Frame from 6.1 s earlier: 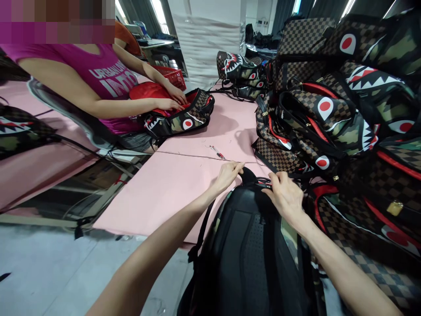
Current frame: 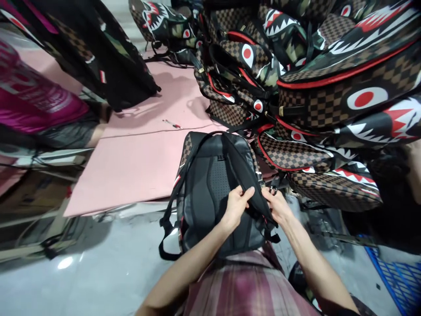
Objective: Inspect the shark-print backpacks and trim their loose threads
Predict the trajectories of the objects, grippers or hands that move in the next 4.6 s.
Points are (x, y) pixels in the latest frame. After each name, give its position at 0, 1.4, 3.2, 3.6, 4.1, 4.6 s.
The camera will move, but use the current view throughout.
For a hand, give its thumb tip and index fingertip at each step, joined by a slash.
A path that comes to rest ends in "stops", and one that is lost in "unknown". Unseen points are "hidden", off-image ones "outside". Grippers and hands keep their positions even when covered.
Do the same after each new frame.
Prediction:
shark-print backpack with black padded back: (220, 191) (229, 198) (224, 199) (218, 200) stops
small dark thread snips: hidden (277, 192) hidden (206, 188) (194, 189) (196, 187)
left hand: (256, 190)/(255, 193) (261, 193)/(255, 199) (176, 210)/(182, 202) (191, 193)/(193, 190) (185, 193)/(189, 193) (177, 186)/(181, 186)

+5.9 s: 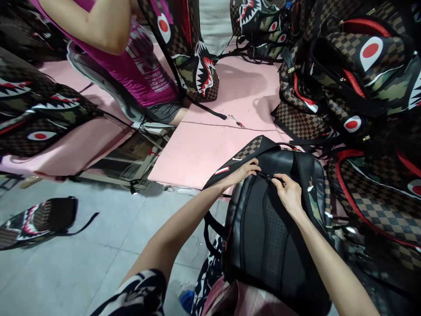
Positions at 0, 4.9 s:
small dark thread snips: (272, 177) (298, 176)
left hand: (257, 174)/(262, 174) (280, 173)/(281, 172)
right hand: (274, 179)/(274, 176) (294, 173)/(288, 175)

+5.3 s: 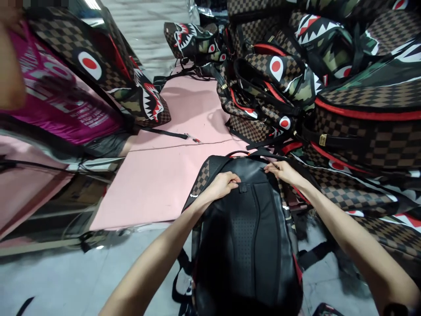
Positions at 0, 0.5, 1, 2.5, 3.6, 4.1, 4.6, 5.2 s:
shark-print backpack with black padded back: (245, 235) (240, 238) (240, 244) (243, 237) (233, 226) (223, 250) (225, 253) (221, 260)
small dark thread snips: (271, 164) (248, 205) (254, 229) hidden (262, 233) (236, 274) (241, 255) (251, 260)
right hand: (266, 170)/(262, 172) (247, 203)/(247, 204) (251, 219)/(250, 219) (244, 191)/(246, 190) (255, 241)/(252, 236) (233, 282)/(231, 279) (232, 264)/(233, 257) (246, 268)/(244, 263)

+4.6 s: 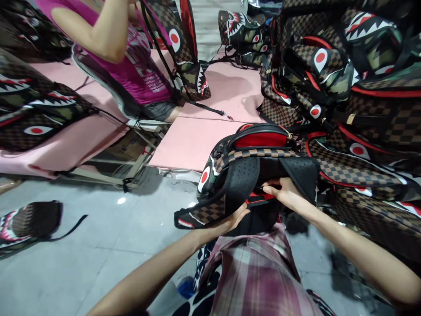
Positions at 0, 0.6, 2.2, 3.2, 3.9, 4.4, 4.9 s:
small dark thread snips: (270, 186) (275, 193) (269, 185) (271, 187) (263, 191) (276, 179) (309, 134)
left hand: (243, 211)/(247, 207) (255, 200)/(259, 206) (248, 192)/(253, 191) unknown
right hand: (263, 188)/(262, 189) (271, 195)/(269, 195) (266, 186)/(263, 183) (270, 189)/(267, 186) (260, 192)/(258, 195) (275, 183)/(269, 180) (305, 142)/(297, 142)

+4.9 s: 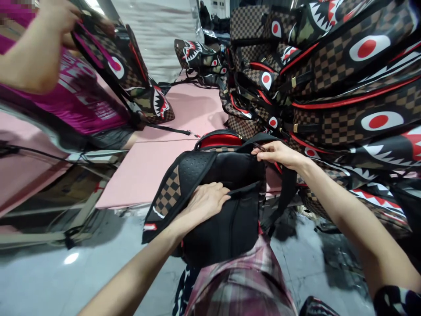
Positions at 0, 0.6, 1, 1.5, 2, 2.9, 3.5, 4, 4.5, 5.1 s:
shark-print backpack with black padded back: (220, 200) (224, 190) (225, 188) (223, 191) (222, 201) (226, 200) (234, 185) (236, 187) (235, 187) (226, 192)
small dark thread snips: (259, 147) (258, 151) (257, 151) (263, 184) (270, 223) (253, 212) (272, 227) (222, 258) (225, 251) (276, 233)
left hand: (228, 196)/(227, 194) (231, 159)/(224, 165) (231, 157)/(223, 162) (198, 205)/(199, 191) (182, 257)/(184, 240) (211, 240)/(210, 235) (223, 221)/(226, 218) (218, 242)/(219, 221) (217, 240)/(222, 224) (201, 250)/(203, 233)
right hand: (256, 156)/(252, 156) (254, 159)/(251, 156) (251, 158)/(250, 157) (248, 188)/(242, 183) (266, 224)/(264, 223) (247, 208)/(243, 209) (264, 225)/(263, 233) (228, 251)/(225, 241) (229, 247)/(224, 246) (273, 237)/(275, 226)

